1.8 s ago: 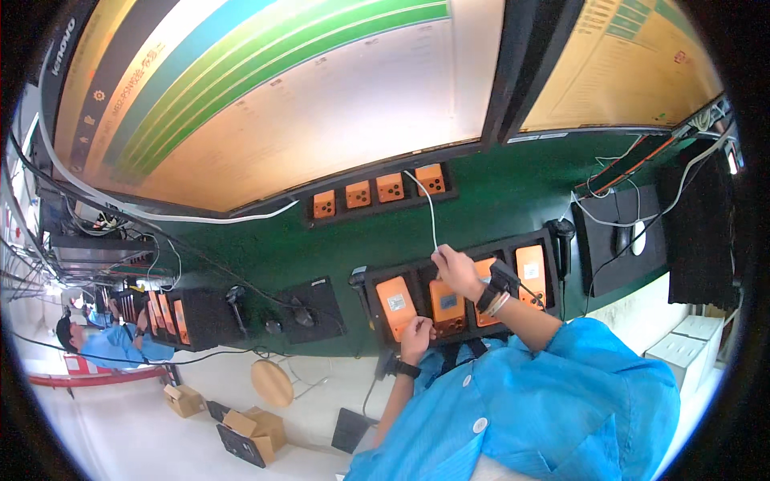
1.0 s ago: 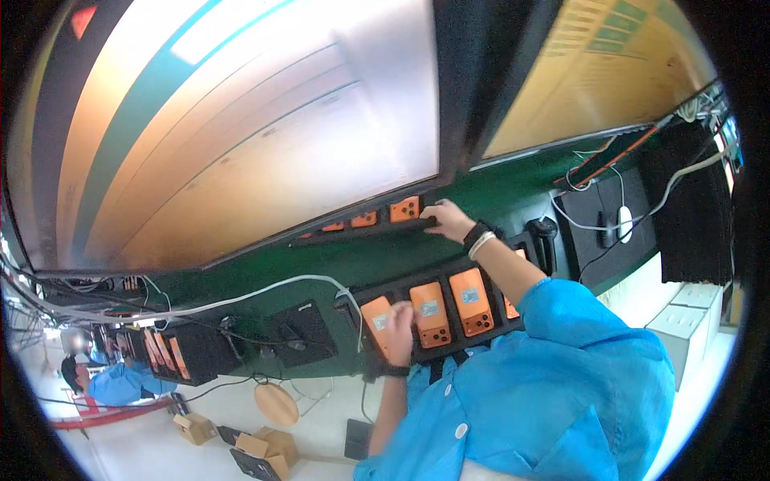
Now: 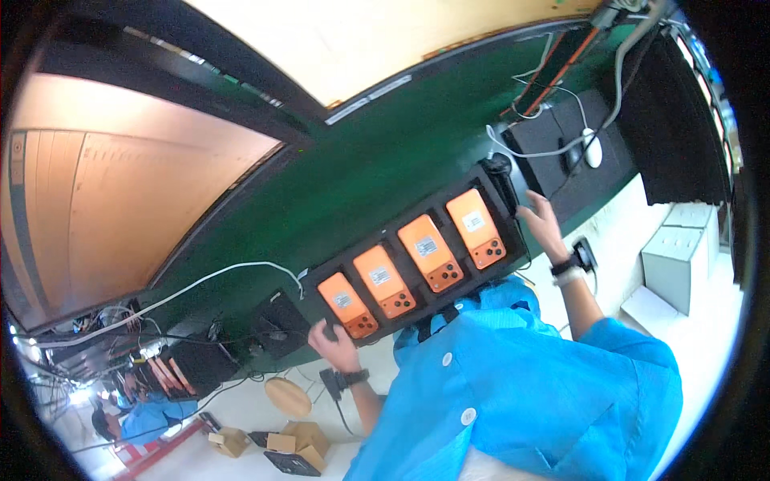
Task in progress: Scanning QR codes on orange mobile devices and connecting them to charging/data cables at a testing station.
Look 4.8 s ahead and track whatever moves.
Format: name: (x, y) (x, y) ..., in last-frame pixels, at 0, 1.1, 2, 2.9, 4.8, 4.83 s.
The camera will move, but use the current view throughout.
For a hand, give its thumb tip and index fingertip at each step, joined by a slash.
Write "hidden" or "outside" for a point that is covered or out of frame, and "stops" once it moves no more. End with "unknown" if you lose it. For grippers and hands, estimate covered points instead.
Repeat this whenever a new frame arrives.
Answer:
orange smartphone: (475, 227) (476, 226) (481, 233) (485, 242) (469, 213) (469, 213)
white USB cable: (553, 153) (553, 153) (544, 163) (521, 209) (483, 146) (483, 146)
black barcode scanner: (500, 176) (502, 230) hidden hidden (505, 194) (505, 194)
left hand: (339, 325)/(328, 318) (473, 215)/(465, 183) (473, 221)/(463, 205) (482, 246)/(476, 228) (301, 281)/(299, 274) (302, 283)/(295, 275)
right hand: (518, 210)/(525, 195) (505, 258)/(506, 247) (489, 186)/(488, 177) (479, 159)/(475, 163) (353, 304)/(347, 287) (347, 316)/(335, 293)

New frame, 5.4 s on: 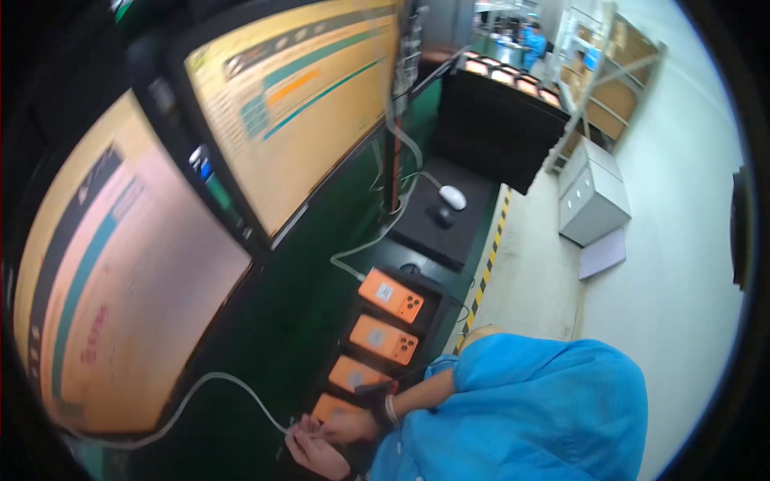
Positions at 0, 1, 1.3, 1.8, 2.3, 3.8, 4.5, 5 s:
orange smartphone: (334, 412) (334, 412) (334, 412) (334, 412) (334, 412) (334, 412) (363, 423) (367, 426)
white USB cable: (199, 385) (229, 394) (217, 394) (225, 386) (226, 382) (229, 368) (229, 395) (259, 413)
black barcode scanner with yellow tape: hidden (329, 445) (345, 432) (343, 432) (346, 431) (304, 438) (317, 432) (317, 432)
left hand: (294, 426)/(296, 416) (343, 448)/(343, 449) (353, 435)/(365, 438) (355, 434)/(367, 441) (358, 433)/(362, 435) (317, 436)/(312, 439) (360, 423)/(347, 417) (367, 428)/(358, 422)
right hand: (335, 445)/(319, 440) (342, 408)/(317, 392) (338, 402)/(319, 392) (345, 395)/(325, 391) (343, 395)/(324, 392) (340, 402)/(326, 392) (362, 396)/(344, 404) (354, 430)/(348, 429)

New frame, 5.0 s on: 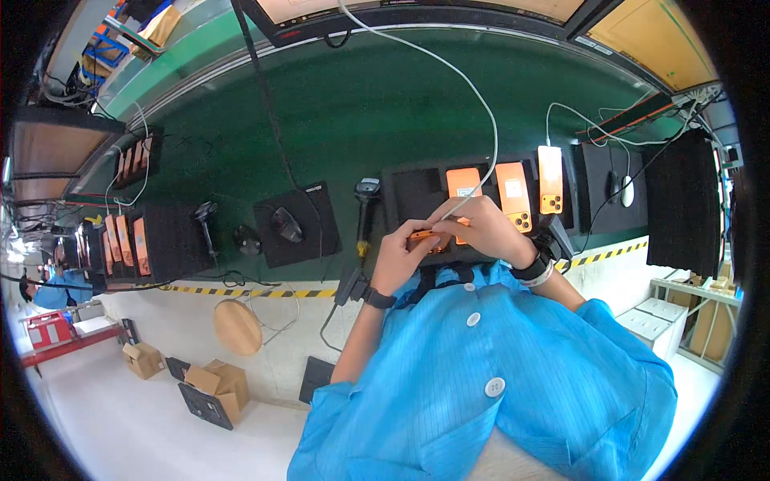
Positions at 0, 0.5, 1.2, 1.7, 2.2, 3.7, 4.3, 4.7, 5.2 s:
orange smartphone: (427, 240) (424, 236) (415, 200) stops
white USB cable: (474, 90) (427, 81) (395, 100) (395, 100) hidden hidden hidden hidden hidden
orange smartphone: hidden (124, 242) (124, 242) (124, 242) (141, 228) (119, 250) stops
white USB cable: hidden hidden hidden (116, 174) (116, 174) (116, 174) (109, 186) (93, 197) (90, 207)
white USB cable: hidden (152, 164) (152, 164) (152, 164) (171, 165) (206, 147) stops
left hand: (434, 241)/(431, 228) (432, 245)/(420, 226) (320, 335)/(321, 328) (241, 368)/(246, 362) (195, 347)/(201, 342) (110, 237)/(110, 229) stops
right hand: (441, 227)/(435, 221) (435, 237)/(432, 232) (423, 156)/(427, 140) (167, 349)/(167, 342) (134, 203)/(146, 196) (130, 201)/(139, 198) (116, 211)/(126, 211) (109, 217)/(116, 218) (113, 227)/(119, 228)

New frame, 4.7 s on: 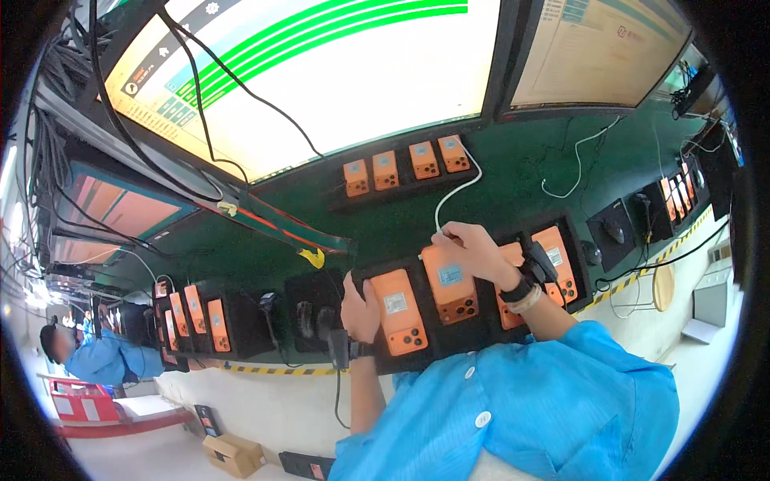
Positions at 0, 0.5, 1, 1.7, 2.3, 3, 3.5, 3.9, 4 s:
black foam phone tray: (404, 168) (404, 168) (404, 168) (425, 176) (446, 185) (462, 285) (466, 282) (472, 289) (472, 289)
orange smartphone: (454, 153) (454, 153) (454, 153) (483, 160) (514, 169) (559, 263) (558, 257) stops
orange smartphone: (356, 178) (356, 178) (356, 178) (366, 186) (375, 195) (377, 299) (389, 311) stops
orange smartphone: (450, 283) (457, 305) (455, 302) (455, 302) (455, 302) hidden hidden hidden hidden
white USB cable: (467, 184) (480, 200) (427, 229) (534, 210) (534, 210) (534, 210) (534, 210) (472, 214) (446, 223)
left hand: (366, 283)/(349, 272) (365, 282)/(350, 271) (369, 286)/(345, 271) (366, 295)/(341, 284) (392, 275)/(376, 260) (354, 338)/(352, 323) (397, 336)/(373, 321) (448, 315)/(449, 308) (429, 318)/(422, 308)
right hand: (438, 239)/(443, 243) (446, 260)/(451, 262) (421, 258)/(427, 256) (484, 161)/(485, 165) (532, 214)/(540, 199) (587, 297)/(583, 261) (586, 271)/(582, 257) (545, 257)/(552, 247) (544, 257)/(552, 249)

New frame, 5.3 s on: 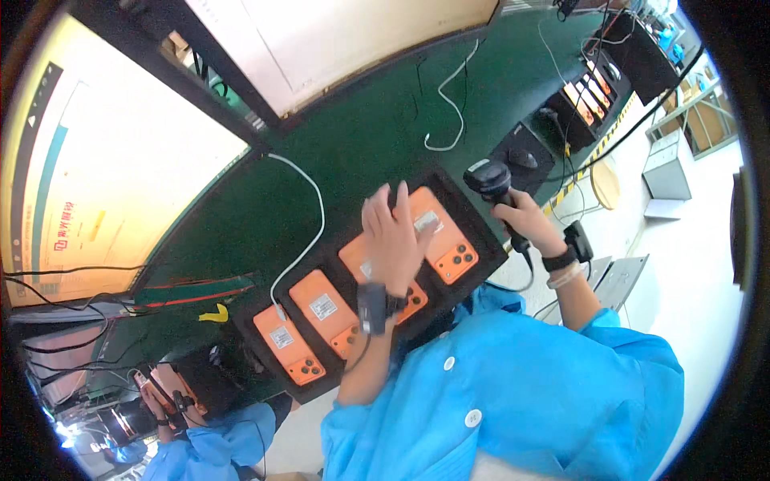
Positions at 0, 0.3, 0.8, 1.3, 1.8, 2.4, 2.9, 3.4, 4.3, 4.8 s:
orange smartphone: (438, 234) (438, 234) (439, 233) (459, 231) (471, 238) (468, 244) (468, 242) (425, 221) (424, 209) (424, 209)
white USB cable: (320, 228) (320, 228) (320, 228) (320, 228) (320, 228) (320, 228) (320, 228) (325, 203) (332, 229) (334, 228)
white USB cable: (455, 106) (455, 106) (451, 100) (485, 115) (502, 133) (494, 141) (479, 142) (437, 112) stops
black barcode scanner: (493, 188) (447, 199) stops
black barcode scanner: hidden hidden hidden hidden hidden hidden hidden hidden (291, 308) (262, 381)
left hand: (434, 224)/(405, 189) (442, 271)/(418, 255) (437, 251)/(414, 245) (447, 242)/(423, 227) (455, 221)/(443, 208) (464, 237)/(446, 221) (455, 246)/(436, 228) (287, 310)/(279, 309) (299, 313)/(303, 312) (281, 387)/(283, 388)
right hand: (492, 215)/(487, 210) (452, 213)/(454, 208) (445, 139)/(441, 143) (490, 136)/(475, 140) (480, 193)/(455, 180) (467, 210)/(455, 205) (465, 223)/(448, 211) (380, 211)/(371, 182) (293, 328)/(290, 307) (293, 330)/(288, 306)

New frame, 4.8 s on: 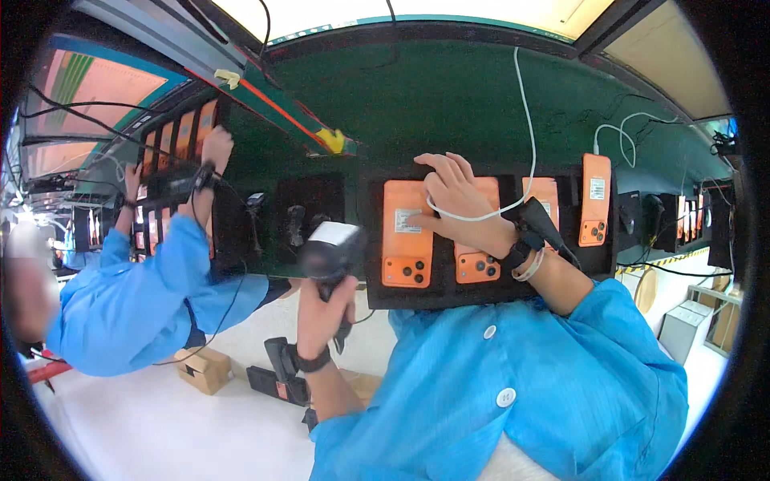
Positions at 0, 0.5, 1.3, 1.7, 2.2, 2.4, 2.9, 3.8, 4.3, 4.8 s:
orange smartphone: (407, 233) (407, 233) (407, 233) (407, 233) (416, 251) (417, 258) (414, 261) hidden hidden hidden
white USB cable: (533, 156) (529, 156) (521, 163) (507, 157) (537, 158) (526, 158) (523, 170) (638, 173) hidden hidden
black barcode scanner: (332, 259) (382, 260) (324, 219) hidden hidden hidden hidden hidden hidden hidden
left hand: (355, 277)/(351, 279) (400, 277)/(390, 282) (336, 240)/(335, 240) (354, 216)/(347, 204) (417, 242)/(407, 213) (424, 251)/(411, 229) (423, 260)/(406, 236) (593, 338)/(582, 341) (648, 305)/(644, 309) (690, 235)/(688, 239)
right hand: (418, 223)/(434, 194) (422, 208)/(428, 187) (414, 234)/(422, 211) (405, 217)/(413, 192) (431, 227)/(419, 216) (427, 233)/(415, 227) (419, 254)/(411, 244) (610, 334)/(600, 323) (650, 339)/(647, 332) (691, 278)/(686, 275)

